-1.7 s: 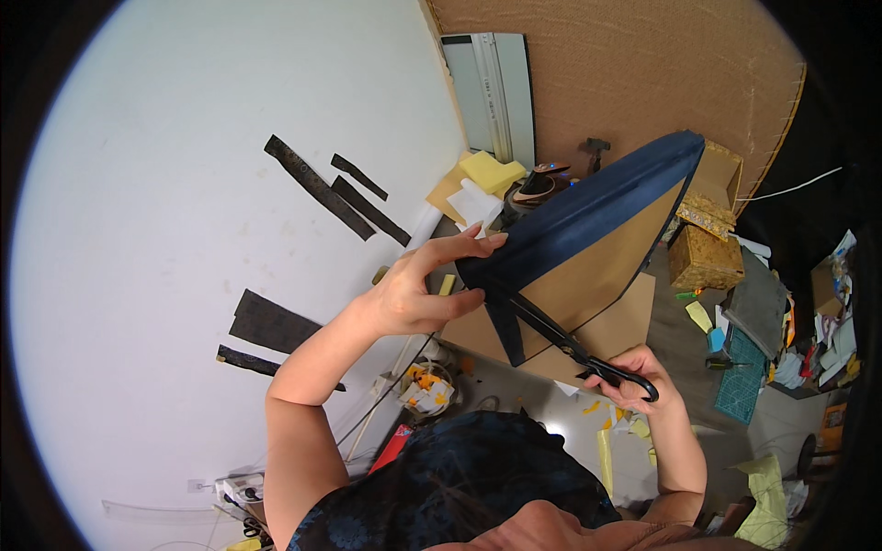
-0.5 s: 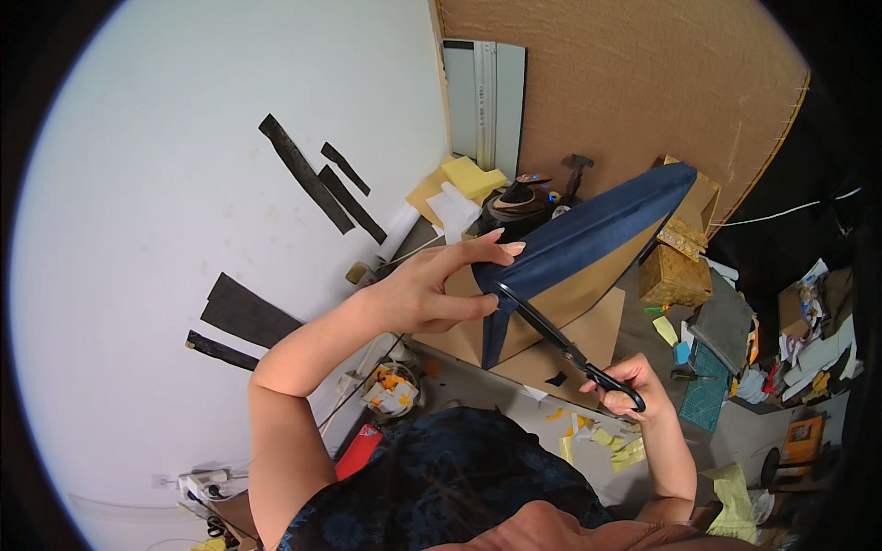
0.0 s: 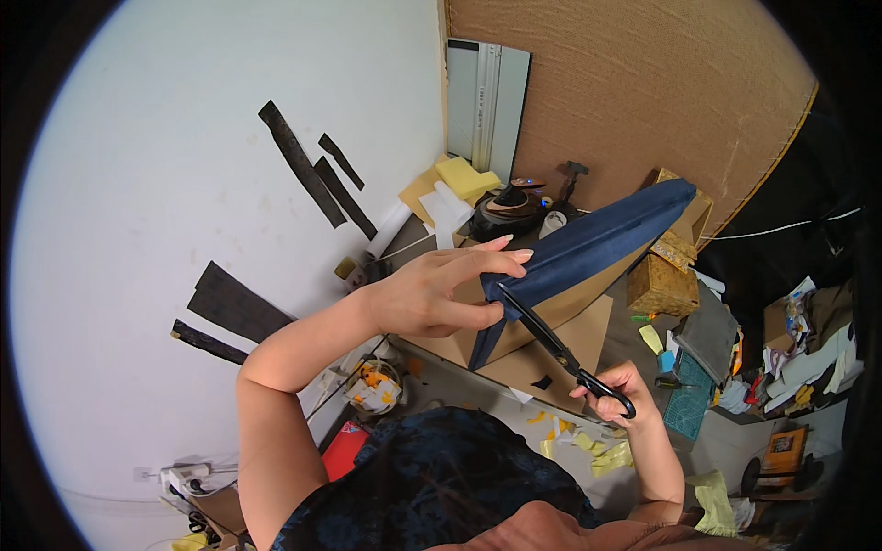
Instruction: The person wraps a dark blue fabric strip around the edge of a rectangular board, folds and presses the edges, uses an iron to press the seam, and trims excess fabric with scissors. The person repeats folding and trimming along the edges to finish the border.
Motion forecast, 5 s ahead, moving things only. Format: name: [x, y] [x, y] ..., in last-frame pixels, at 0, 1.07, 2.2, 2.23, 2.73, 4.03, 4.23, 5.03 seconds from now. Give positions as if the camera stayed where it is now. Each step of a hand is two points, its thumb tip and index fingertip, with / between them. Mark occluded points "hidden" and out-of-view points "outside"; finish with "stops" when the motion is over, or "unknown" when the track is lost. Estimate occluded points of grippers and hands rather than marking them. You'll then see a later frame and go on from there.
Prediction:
board with blue fabric edging: [582, 264] [582, 262] [538, 255] [537, 254] [537, 243] [535, 242] [534, 239] [535, 248]
large black scissors: [571, 362] [570, 382] [610, 364] [610, 364] [616, 357] [604, 342] [606, 342] [604, 380]
small dark fabric scrap: hidden hidden [527, 270] [526, 269] [526, 263] [528, 266] [527, 264] [523, 213]
left hand: [477, 311]/[489, 315] [491, 300]/[486, 295] [508, 264]/[514, 249] [509, 264]/[514, 248] [509, 261]/[511, 241] [508, 266]/[511, 244] [507, 265]/[512, 243] [510, 216]/[507, 236]
right hand: [598, 408]/[577, 392] [582, 437]/[580, 408] [612, 431]/[636, 395] [614, 431]/[636, 394] [630, 438]/[642, 383] [627, 443]/[638, 380] [629, 448]/[641, 381] [607, 441]/[628, 409]

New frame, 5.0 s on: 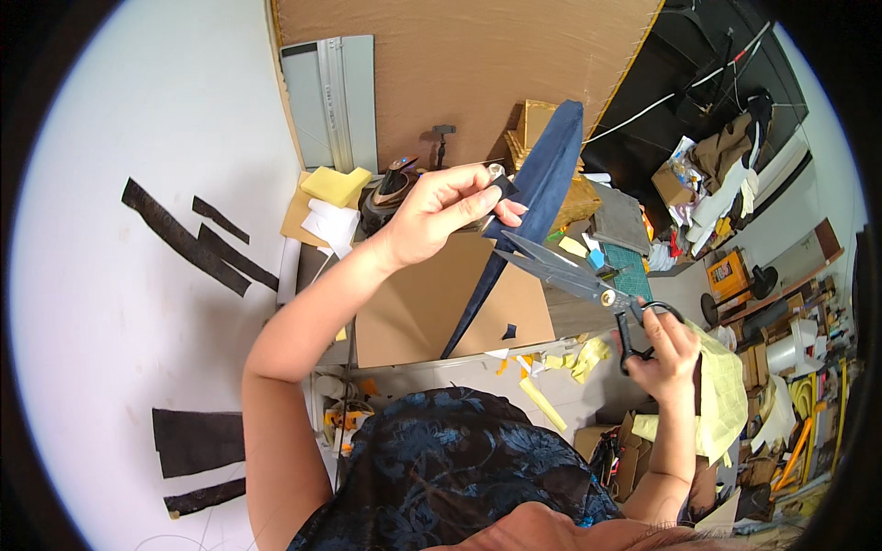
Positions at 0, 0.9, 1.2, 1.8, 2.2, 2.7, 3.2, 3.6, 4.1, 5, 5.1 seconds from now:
large black scissors: [608, 296] [529, 298] [525, 291] [527, 295] [543, 303] [541, 308] [563, 315] [596, 313] [604, 315] [621, 322] [626, 322]
small dark fabric scrap: [502, 186] [482, 190] [474, 188] [477, 189] [477, 191] [485, 195] [489, 196] [494, 198] [501, 204] stops
left hand: [492, 193]/[491, 214] [472, 195]/[473, 210] [462, 190]/[470, 207] [467, 194]/[467, 209] [469, 195]/[465, 211] [476, 201]/[472, 215] [480, 199]/[478, 217] [485, 202]/[487, 219] [491, 213]/[497, 224] stops
right hand: [635, 339]/[644, 306] [537, 311]/[560, 302] [543, 302]/[562, 289] [554, 309]/[566, 296] [558, 313]/[579, 300] [563, 329]/[579, 309] [593, 342]/[605, 321] [617, 347]/[630, 321] [644, 355]/[649, 318] [651, 353]/[662, 323] [652, 358]/[665, 325]

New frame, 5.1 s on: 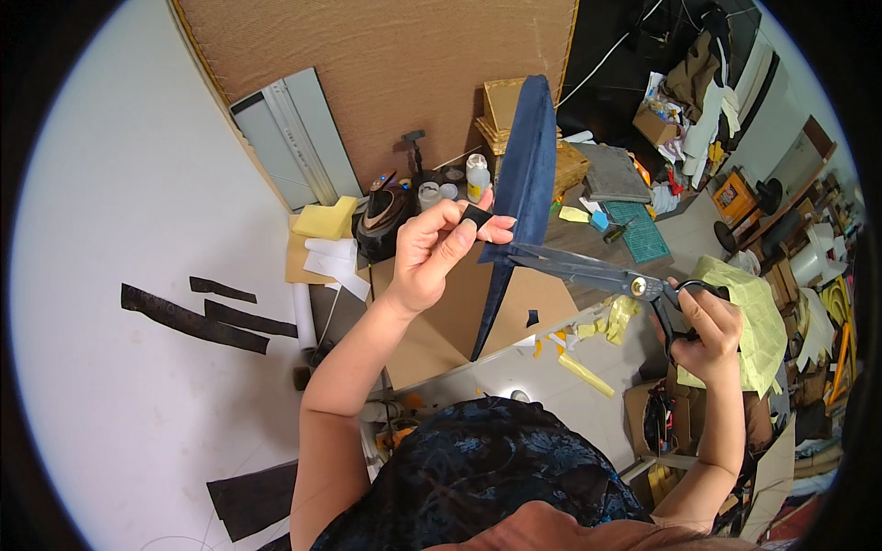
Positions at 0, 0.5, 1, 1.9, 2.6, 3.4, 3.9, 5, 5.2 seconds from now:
board with blue fabric edging: [521, 209] [520, 209] [519, 209] [522, 202] [546, 207] [531, 259] [521, 248] [510, 205] [512, 202]
large black scissors: [639, 287] [629, 293] [631, 297] [605, 269] [614, 288] stops
small dark fabric scrap: [475, 216] [477, 217] [478, 217] [437, 232] [432, 235] hidden hidden hidden hidden
left hand: [467, 228]/[473, 238] [469, 227]/[476, 236] [469, 228]/[478, 235] [428, 239]/[464, 235] [432, 250]/[455, 224] [439, 302]/[453, 301] [431, 296]/[436, 279] [467, 270]/[462, 239] [465, 269]/[463, 242]
right hand: [672, 323]/[677, 289] [673, 333]/[671, 295] [674, 330]/[673, 297] [594, 286]/[605, 291] [559, 254]/[552, 247] [512, 248]/[503, 245] [489, 233]/[471, 247] [492, 255]/[486, 236] [487, 255]/[495, 243]

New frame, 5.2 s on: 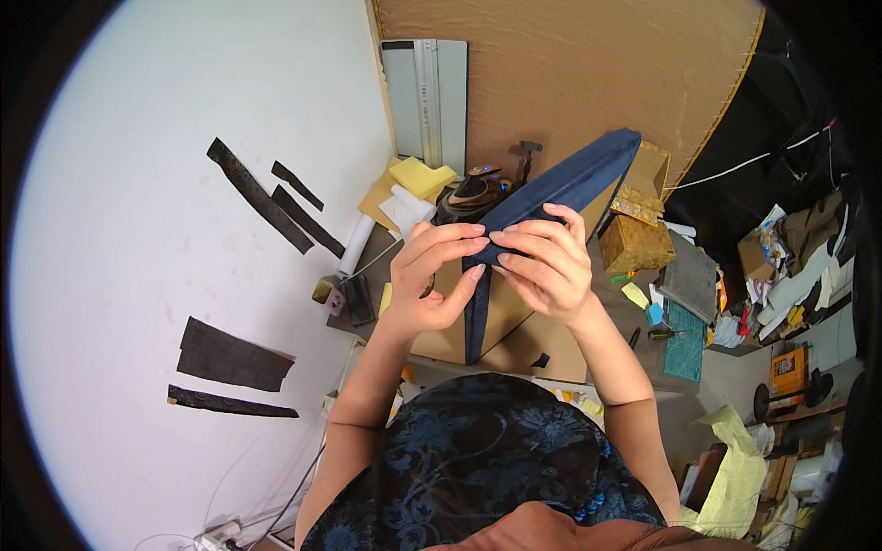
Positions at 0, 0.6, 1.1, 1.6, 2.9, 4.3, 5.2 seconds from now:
large black scissors: [633, 340] [633, 340] [626, 358] [623, 353] [603, 341] [606, 304] [610, 283]
left hand: [476, 269]/[481, 244] [478, 274]/[486, 252] [450, 263]/[462, 246] [479, 284]/[483, 259] [482, 288]/[505, 289] [483, 273]/[457, 236] [483, 271]/[461, 230]
right hand: [501, 267]/[508, 259] [513, 278]/[521, 270] [624, 363]/[630, 364] [612, 356]/[612, 357] [654, 377]/[621, 365] [655, 334]/[668, 301] [667, 310]/[661, 284]

